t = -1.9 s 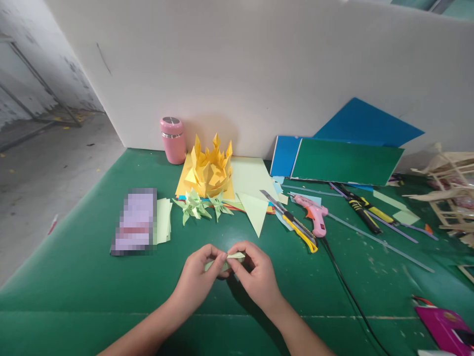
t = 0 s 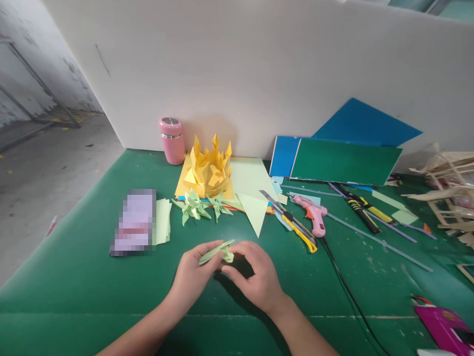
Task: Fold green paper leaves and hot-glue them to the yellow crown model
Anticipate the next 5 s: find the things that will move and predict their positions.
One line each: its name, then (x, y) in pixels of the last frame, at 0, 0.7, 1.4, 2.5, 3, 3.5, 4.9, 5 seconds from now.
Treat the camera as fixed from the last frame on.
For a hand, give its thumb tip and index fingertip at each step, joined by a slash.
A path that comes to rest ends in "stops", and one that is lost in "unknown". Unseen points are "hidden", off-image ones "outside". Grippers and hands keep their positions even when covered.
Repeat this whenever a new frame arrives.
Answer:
left hand: (227, 253)/(227, 246) (222, 251)/(223, 241) (225, 247)/(222, 242) (224, 260)/(222, 251) (227, 257)/(223, 251) (235, 260)/(228, 255) (228, 258)/(225, 251) (229, 259)/(224, 253)
right hand: (226, 263)/(226, 258) (231, 263)/(220, 253) (228, 259)/(227, 250) (226, 261)/(223, 261) (229, 259)/(226, 259) (231, 259)/(233, 265) (235, 249)/(234, 269) (229, 255)/(232, 268)

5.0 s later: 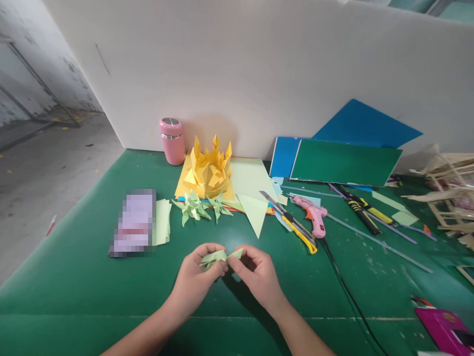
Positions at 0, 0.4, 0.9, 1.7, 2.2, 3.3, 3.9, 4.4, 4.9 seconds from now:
left hand: (228, 260)/(224, 254) (226, 255)/(218, 252) (231, 262)/(223, 259) (231, 257)/(217, 244) (231, 261)/(218, 245) (230, 261)/(215, 247) (229, 259)/(219, 253) (237, 262)/(227, 257) (232, 254)/(227, 251)
right hand: (229, 256)/(232, 269) (238, 249)/(226, 248) (231, 260)/(227, 258) (232, 263)/(230, 266) (230, 256)/(233, 256) (227, 263)/(228, 249) (229, 261)/(230, 247) (233, 257)/(239, 240) (232, 259)/(238, 242)

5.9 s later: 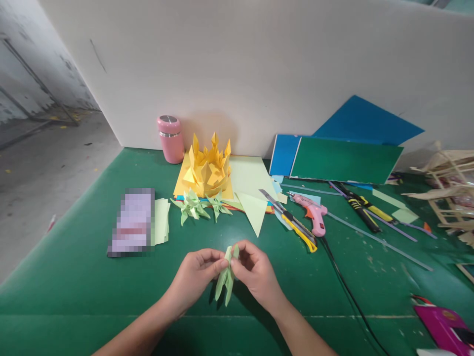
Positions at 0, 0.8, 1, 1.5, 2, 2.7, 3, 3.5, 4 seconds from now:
folded light green paper leaf bundle: (227, 271) (227, 266) (226, 267) (223, 268) (220, 273) (226, 258) (227, 256) (227, 254) (225, 259)
left hand: (236, 265)/(229, 264) (232, 253)/(224, 256) (232, 254)/(225, 255) (231, 252)/(224, 252) (229, 251)/(219, 260) (231, 255)/(217, 254) (230, 258)/(224, 256) (230, 258)/(228, 253) (122, 226)/(129, 210)
right hand: (227, 261)/(232, 260) (225, 260)/(233, 238) (226, 258)/(231, 240) (225, 262)/(229, 241) (221, 267)/(228, 258) (228, 254)/(234, 259) (230, 255)/(232, 258) stops

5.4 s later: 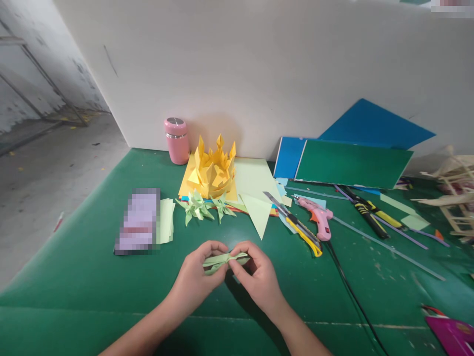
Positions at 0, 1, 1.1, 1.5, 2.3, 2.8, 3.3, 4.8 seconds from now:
folded light green paper leaf bundle: (225, 260) (223, 259) (222, 261) (217, 254) (220, 258) stops
left hand: (228, 263)/(227, 255) (231, 259)/(219, 250) (230, 261)/(217, 251) (226, 260)/(213, 248) stops
right hand: (231, 260)/(232, 260) (234, 253)/(233, 258) (229, 256)/(232, 260) (220, 270)/(226, 259) (228, 264)/(230, 277) (225, 265)/(233, 256) (227, 262)/(230, 259) (224, 266)/(228, 262)

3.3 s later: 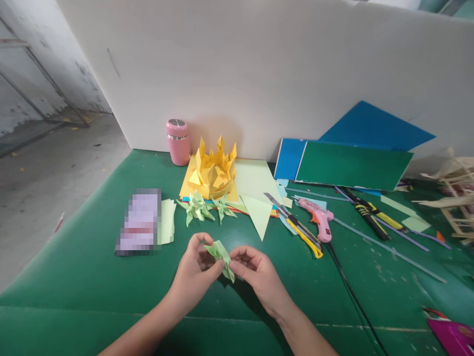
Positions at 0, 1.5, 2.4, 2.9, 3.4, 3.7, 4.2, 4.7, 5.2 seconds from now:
folded light green paper leaf bundle: (221, 257) (220, 260) (222, 258) (223, 254) (224, 250) (225, 252) (224, 248) (225, 242) (228, 241)
left hand: (230, 260)/(210, 245) (229, 262)/(213, 247) (233, 270)/(221, 249) (227, 267)/(225, 257) (226, 259)/(221, 247) (230, 262)/(219, 247) (231, 257)/(209, 253) (225, 250)/(202, 244) (224, 250)/(205, 241)
right hand: (228, 263)/(230, 261) (225, 268)/(229, 263) (230, 262)/(227, 261) (237, 256)/(229, 250) (233, 254)/(233, 258) (235, 256)/(233, 263) (233, 256)/(231, 262) (234, 256)/(228, 257) (237, 252)/(231, 252)

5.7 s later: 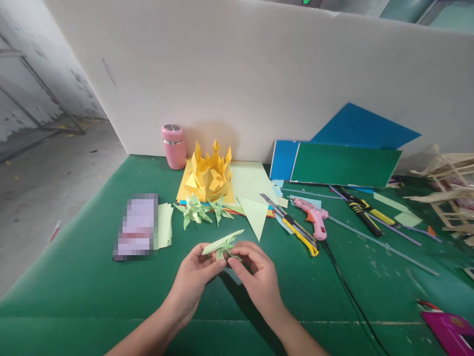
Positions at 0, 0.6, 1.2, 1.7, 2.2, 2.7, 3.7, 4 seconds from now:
folded light green paper leaf bundle: (224, 245) (222, 256) (222, 253) (222, 253) (223, 248) (222, 258) stops
left hand: (230, 260)/(215, 251) (236, 273)/(223, 257) (232, 260)/(221, 264) (228, 257)/(222, 256) (228, 253)/(221, 255) (238, 269)/(222, 264) (228, 258)/(219, 258) (227, 258)/(222, 253)
right hand: (231, 258)/(229, 257) (231, 265)/(231, 261) (233, 260)/(230, 262) (234, 259)/(227, 263) (232, 259)/(225, 263) (229, 262)/(227, 264) (234, 260)/(231, 267) (232, 261)/(228, 263)

